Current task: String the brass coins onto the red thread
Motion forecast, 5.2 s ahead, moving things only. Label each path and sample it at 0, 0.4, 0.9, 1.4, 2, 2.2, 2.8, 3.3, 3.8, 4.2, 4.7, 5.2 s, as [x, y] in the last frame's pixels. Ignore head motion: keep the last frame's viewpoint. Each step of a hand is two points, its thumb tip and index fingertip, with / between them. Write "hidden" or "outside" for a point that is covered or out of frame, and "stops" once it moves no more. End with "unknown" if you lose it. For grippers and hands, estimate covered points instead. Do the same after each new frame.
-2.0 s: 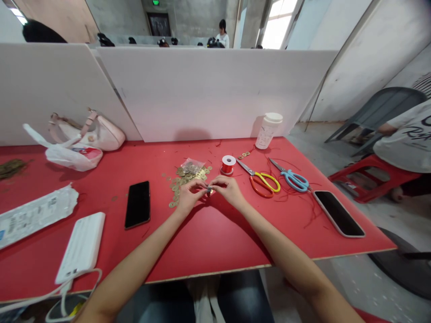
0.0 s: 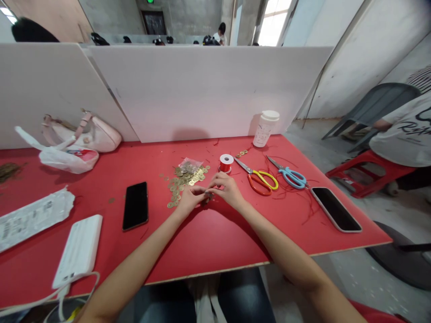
left hand: [213, 193]/[210, 197] [208, 188]/[207, 190] [205, 185]/[203, 187] [207, 186]/[206, 186] [204, 186]/[203, 186] [205, 187]/[203, 188] [205, 186]/[202, 188] [206, 186]/[203, 187] [207, 186]/[202, 187] [206, 185]/[201, 186] [204, 184]/[197, 177] [205, 186]/[200, 177]
right hand: [206, 189]/[207, 191] [211, 179]/[207, 179] [208, 184]/[206, 186] [207, 184]/[206, 186] [208, 185]/[203, 184] [208, 185]/[204, 185] [209, 184]/[206, 186] [209, 184]/[207, 184] [211, 182]/[208, 183] [210, 182]/[207, 182] [207, 184]/[206, 181] [207, 186]/[210, 183]

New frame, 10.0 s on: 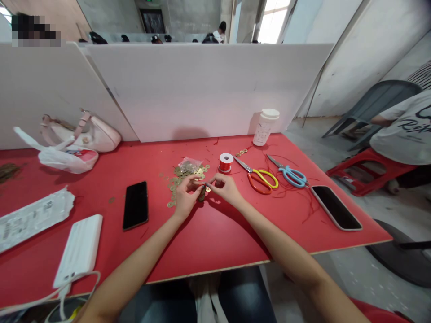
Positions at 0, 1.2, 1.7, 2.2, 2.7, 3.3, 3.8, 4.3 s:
left hand: [203, 186]/[199, 178] [205, 186]/[205, 182] [204, 184]/[204, 184] [202, 182]/[201, 184] [200, 180]/[198, 184] [207, 185]/[205, 182] [210, 188]/[207, 189] [210, 188]/[209, 186]

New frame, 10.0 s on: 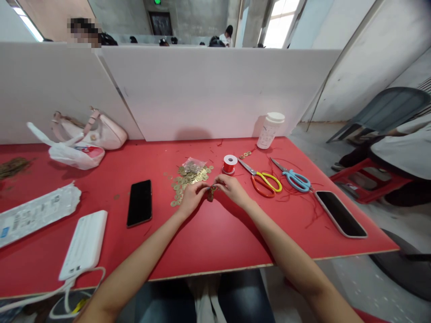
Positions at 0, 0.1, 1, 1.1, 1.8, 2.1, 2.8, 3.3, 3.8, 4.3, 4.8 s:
left hand: [211, 187]/[213, 190] [210, 187]/[213, 190] [207, 187]/[211, 188] [208, 187]/[211, 190] [209, 191]/[211, 194] [212, 189]/[207, 186] [211, 189]/[211, 185] [210, 186]/[209, 186] [206, 184]/[204, 184] [205, 184]/[204, 181] [208, 184]/[206, 186]
right hand: [216, 185]/[215, 187] [216, 185]/[215, 188] [217, 185]/[217, 187] [218, 184]/[218, 187] [216, 184]/[213, 184] [214, 185]/[212, 185] [214, 185]/[212, 186] [212, 185]/[211, 185] [209, 189]/[205, 184] [205, 198]/[208, 190] [214, 179]/[216, 183]

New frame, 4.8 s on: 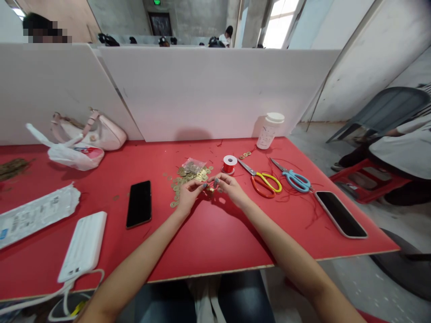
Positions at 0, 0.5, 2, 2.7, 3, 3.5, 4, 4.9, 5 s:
left hand: [208, 184]/[206, 187] [207, 184]/[201, 188] [205, 183]/[202, 186] [205, 184]/[203, 186] [207, 185]/[204, 187] [206, 184]/[203, 186] [205, 184]/[203, 185] [209, 191]/[203, 174] [208, 191]/[203, 173]
right hand: [214, 180]/[215, 184] [217, 178]/[217, 179] [212, 182]/[214, 185] [211, 186]/[209, 183] [209, 189]/[209, 186] [210, 189]/[208, 189] [213, 188]/[210, 189] stops

